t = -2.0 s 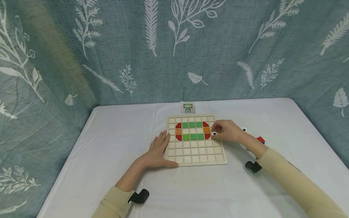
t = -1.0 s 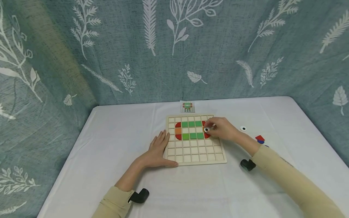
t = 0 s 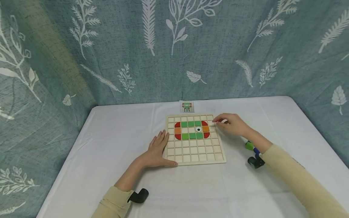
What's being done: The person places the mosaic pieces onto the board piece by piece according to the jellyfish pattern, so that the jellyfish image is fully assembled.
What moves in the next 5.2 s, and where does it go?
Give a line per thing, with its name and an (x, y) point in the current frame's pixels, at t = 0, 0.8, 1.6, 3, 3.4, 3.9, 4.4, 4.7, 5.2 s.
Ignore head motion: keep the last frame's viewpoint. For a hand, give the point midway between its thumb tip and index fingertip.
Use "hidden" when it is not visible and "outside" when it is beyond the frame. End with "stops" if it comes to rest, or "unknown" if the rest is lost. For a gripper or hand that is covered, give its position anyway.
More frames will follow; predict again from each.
white eye piece: (242, 128) (240, 129) (187, 129) stops
light green square tile: (249, 146) (249, 146) hidden (249, 146) (227, 142) (193, 143) stops
red quarter-circle tile: (259, 138) (259, 138) (259, 138) (259, 138) (259, 138) (259, 138) (259, 138) (254, 135) (246, 131)
right hand: (207, 122) (230, 129) (180, 131) (240, 145) (220, 143) (187, 144) (204, 137) (245, 134) (237, 130)

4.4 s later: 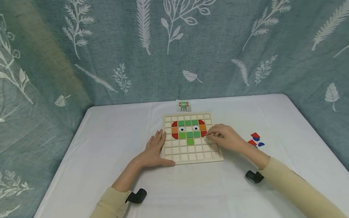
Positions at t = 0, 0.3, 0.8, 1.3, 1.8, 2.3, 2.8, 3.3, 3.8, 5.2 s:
red quarter-circle tile: (255, 135) (250, 133) (242, 130) (239, 128) (207, 136) (197, 142) stops
red quarter-circle tile: (252, 142) (252, 142) (252, 142) (252, 142) (252, 142) (252, 142) (250, 139) (248, 136) (243, 140) (183, 143)
right hand: (200, 136) (241, 132) (234, 129) (227, 127) (198, 136) (188, 142) (227, 136) (234, 138) (234, 139) (178, 142)

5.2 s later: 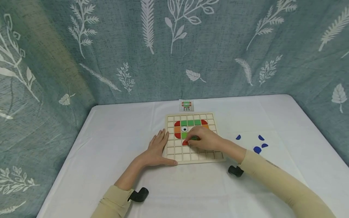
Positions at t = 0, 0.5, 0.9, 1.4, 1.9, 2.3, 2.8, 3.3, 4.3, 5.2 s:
blue semicircle tile: hidden hidden (236, 136) (216, 142) (202, 146) stops
blue semicircle tile: (257, 148) (257, 148) (257, 148) (257, 148) (257, 148) (257, 148) (256, 148) (242, 145) (213, 147) (202, 155)
right hand: (181, 141) (223, 132) (225, 135) (206, 141) (192, 147) (193, 146) (243, 146) (232, 141) (205, 147) (201, 148)

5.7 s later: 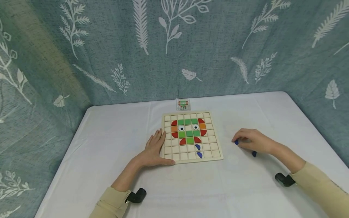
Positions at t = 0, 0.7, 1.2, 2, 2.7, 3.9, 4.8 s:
blue semicircle tile: (237, 142) (234, 141) (198, 146) (191, 148) stops
blue semicircle tile: (258, 135) (258, 135) (258, 135) (258, 135) hidden (222, 138) (192, 155)
right hand: (226, 142) (224, 141) (190, 145) (186, 141) (239, 134) (211, 138) (186, 152)

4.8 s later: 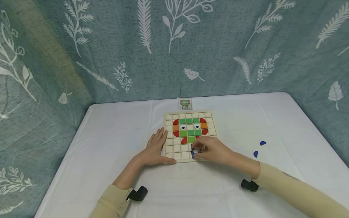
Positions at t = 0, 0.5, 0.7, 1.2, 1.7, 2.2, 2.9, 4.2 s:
blue semicircle tile: (263, 143) (263, 143) (260, 142) (253, 141) (199, 146) (185, 147) stops
blue semicircle tile: (256, 154) (256, 154) (256, 154) (256, 154) (256, 154) (256, 154) hidden (206, 153)
right hand: (187, 151) (249, 141) (246, 140) (240, 141) (189, 145) (175, 147) (229, 148) (196, 153)

